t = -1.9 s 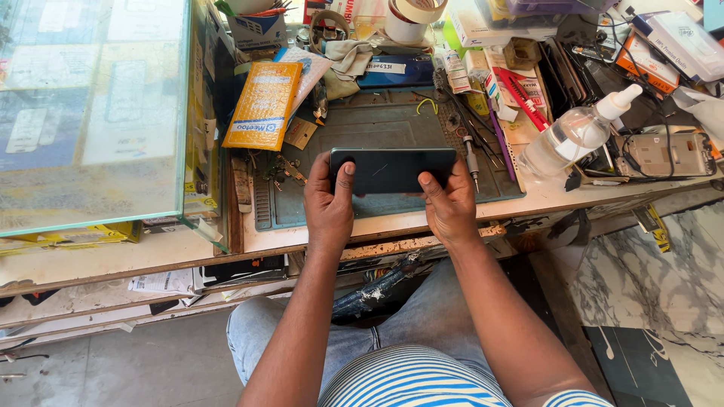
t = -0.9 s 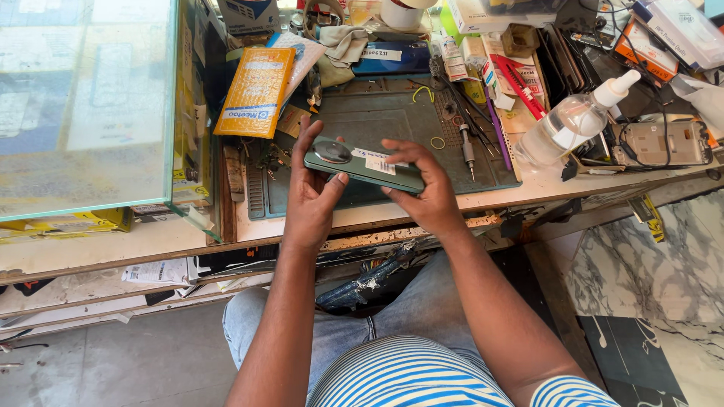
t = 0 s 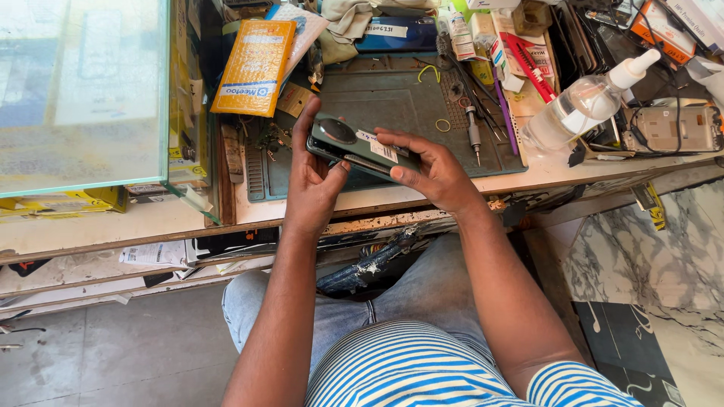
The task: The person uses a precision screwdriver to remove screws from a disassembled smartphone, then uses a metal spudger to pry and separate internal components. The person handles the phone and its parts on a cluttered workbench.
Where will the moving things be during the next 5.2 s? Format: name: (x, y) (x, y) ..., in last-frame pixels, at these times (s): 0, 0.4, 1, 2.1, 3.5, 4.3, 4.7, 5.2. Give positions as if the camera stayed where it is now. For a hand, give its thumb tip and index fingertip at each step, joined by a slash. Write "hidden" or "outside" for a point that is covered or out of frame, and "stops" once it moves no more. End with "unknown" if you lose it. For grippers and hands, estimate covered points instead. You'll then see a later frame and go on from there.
smartphone body with orange battery: (362, 159) (361, 148) (361, 150) (364, 153) (377, 162) (378, 163) (381, 162) (386, 160)
phone back cover with gray inner side: (365, 145) (372, 123) (393, 105) (411, 113) stops
slim metal tweezers: hidden hidden hidden hidden (503, 116) (510, 138) (527, 155) (522, 158)
left hand: (347, 167)/(313, 103) (342, 166)/(303, 99) (340, 151)/(314, 103) (349, 182)/(310, 118) (365, 187)/(322, 145) (363, 194)/(329, 143) (359, 191)/(336, 140) (389, 188)/(373, 138)
right hand: (392, 173)/(381, 141) (423, 137)/(396, 132) (428, 123)/(419, 111) (419, 133)/(435, 103) (505, 141)/(513, 129) (519, 164)/(522, 149) (526, 177)/(530, 149) (507, 173)/(520, 148)

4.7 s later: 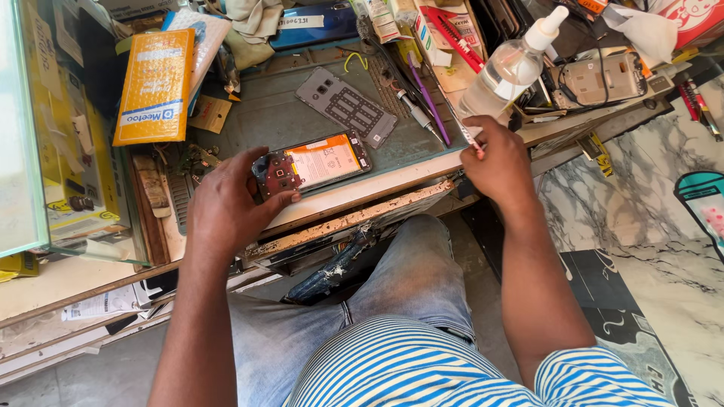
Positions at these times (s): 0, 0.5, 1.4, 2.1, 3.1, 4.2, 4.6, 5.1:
slim metal tweezers: (466, 129) (456, 135) (401, 181) (395, 176) (392, 181) (406, 201) (421, 213) (396, 173)
left hand: (297, 199)/(263, 149) (329, 189)/(301, 140) (338, 186)/(306, 135) (336, 187)/(306, 134) (335, 187)/(306, 135) (355, 210)/(350, 184) (368, 247)/(347, 243) (361, 256)/(342, 255)
right hand: (469, 152)/(468, 122) (445, 152)/(453, 124) (380, 171)/(389, 166) (377, 165)/(384, 162) (375, 167)/(382, 165) (385, 207)/(387, 196) (407, 221)/(413, 214) (383, 171)/(378, 152)

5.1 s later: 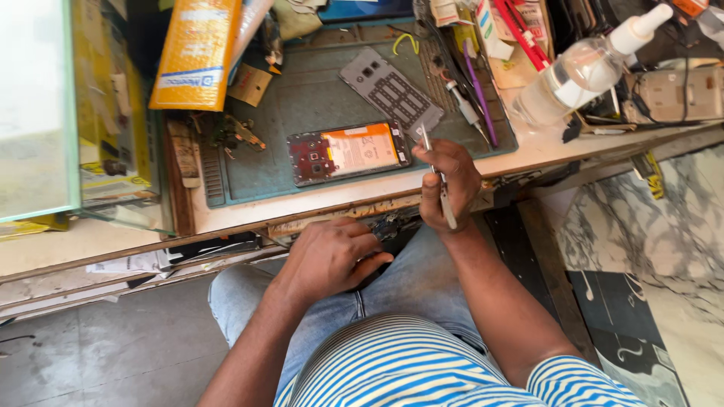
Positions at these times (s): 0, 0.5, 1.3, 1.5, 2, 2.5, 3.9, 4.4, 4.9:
phone back cover with gray inner side: (391, 93) (391, 93) (391, 93) (391, 93) (391, 93) (380, 84) (407, 86) stops
slim metal tweezers: (438, 177) (444, 157) (434, 170) (431, 168) (444, 160) (414, 133) (441, 157) (439, 166) (435, 164)
left hand: (386, 259)/(366, 255) (373, 183)/(350, 138) (368, 174)/(335, 122) (368, 175)/(337, 121) (364, 176)/(333, 124) (355, 169)/(326, 116) (367, 175)/(336, 120) stops
right hand: (424, 175)/(420, 153) (424, 146)/(427, 133) (415, 159)/(423, 152) (413, 158)/(422, 152) (421, 150)/(425, 142) (401, 129)/(391, 106) (420, 149)/(421, 132) (419, 157)/(419, 145) (416, 154)/(415, 143)

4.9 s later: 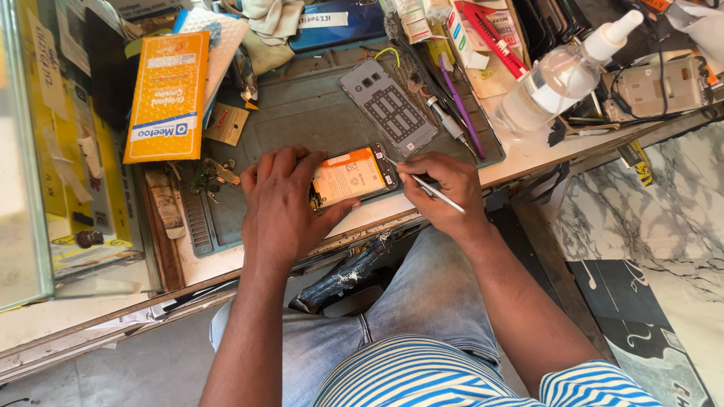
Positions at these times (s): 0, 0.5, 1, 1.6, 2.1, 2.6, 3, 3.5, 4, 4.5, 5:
slim metal tweezers: (427, 187) (427, 194) (419, 194) (422, 192) (424, 192) (428, 203) (427, 204) (428, 195) (423, 192) (423, 190) (429, 188)
left hand: (357, 206)/(320, 155) (357, 207)/(321, 155) (358, 209)/(325, 157) (359, 209)/(327, 157) (389, 160)/(388, 147) (383, 151)/(381, 147) (379, 145)/(377, 142) (376, 138)/(373, 132) stops

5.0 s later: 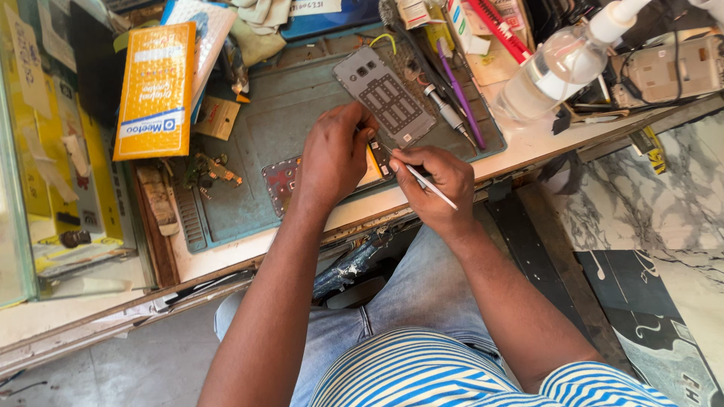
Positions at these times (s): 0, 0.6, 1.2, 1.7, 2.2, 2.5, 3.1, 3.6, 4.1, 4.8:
slim metal tweezers: (424, 181) (413, 179) (421, 179) (419, 179) (463, 171) (452, 168) (435, 190) (429, 192) (436, 187) (434, 186)
left hand: (367, 130)/(365, 125) (370, 130)/(366, 126) (367, 137)/(369, 124) (377, 140)/(370, 135) (404, 161)/(384, 170) (416, 265)/(400, 244) (373, 186)/(349, 146) stops
right hand: (392, 161)/(398, 155) (389, 162)/(394, 154) (391, 163)/(391, 153) (395, 165)/(401, 153) (435, 150)/(434, 140) (426, 154)/(428, 139) (405, 177)/(408, 170) (403, 179)/(405, 172) (405, 177)/(409, 170) (405, 175)/(407, 166)

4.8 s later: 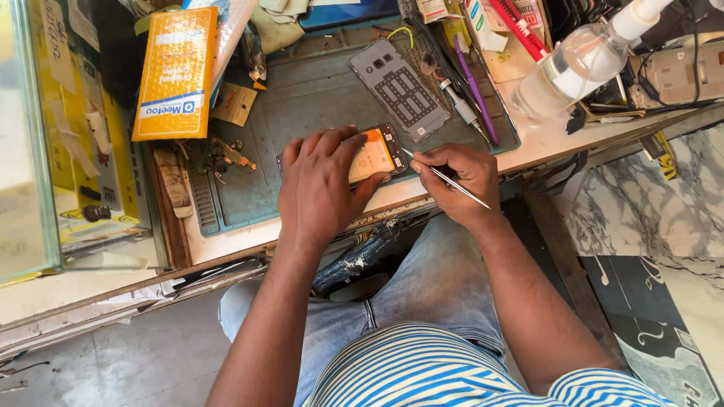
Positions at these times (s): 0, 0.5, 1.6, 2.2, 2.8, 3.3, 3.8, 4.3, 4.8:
slim metal tweezers: (446, 179) (440, 181) (444, 182) (458, 228) (346, 322) (323, 380) (439, 170) (430, 176) (433, 176)
left hand: (384, 177)/(362, 134) (384, 176)/(362, 135) (385, 179)/(362, 138) (386, 258)/(369, 226) (264, 312)/(263, 309) (384, 215)/(361, 197) (388, 175)/(367, 140) stops
right hand: (416, 166)/(419, 157) (414, 165)/(414, 159) (416, 169)/(419, 160) (414, 242)/(413, 229) (299, 380)/(299, 360) outside/(258, 390) (413, 161)/(416, 151) stops

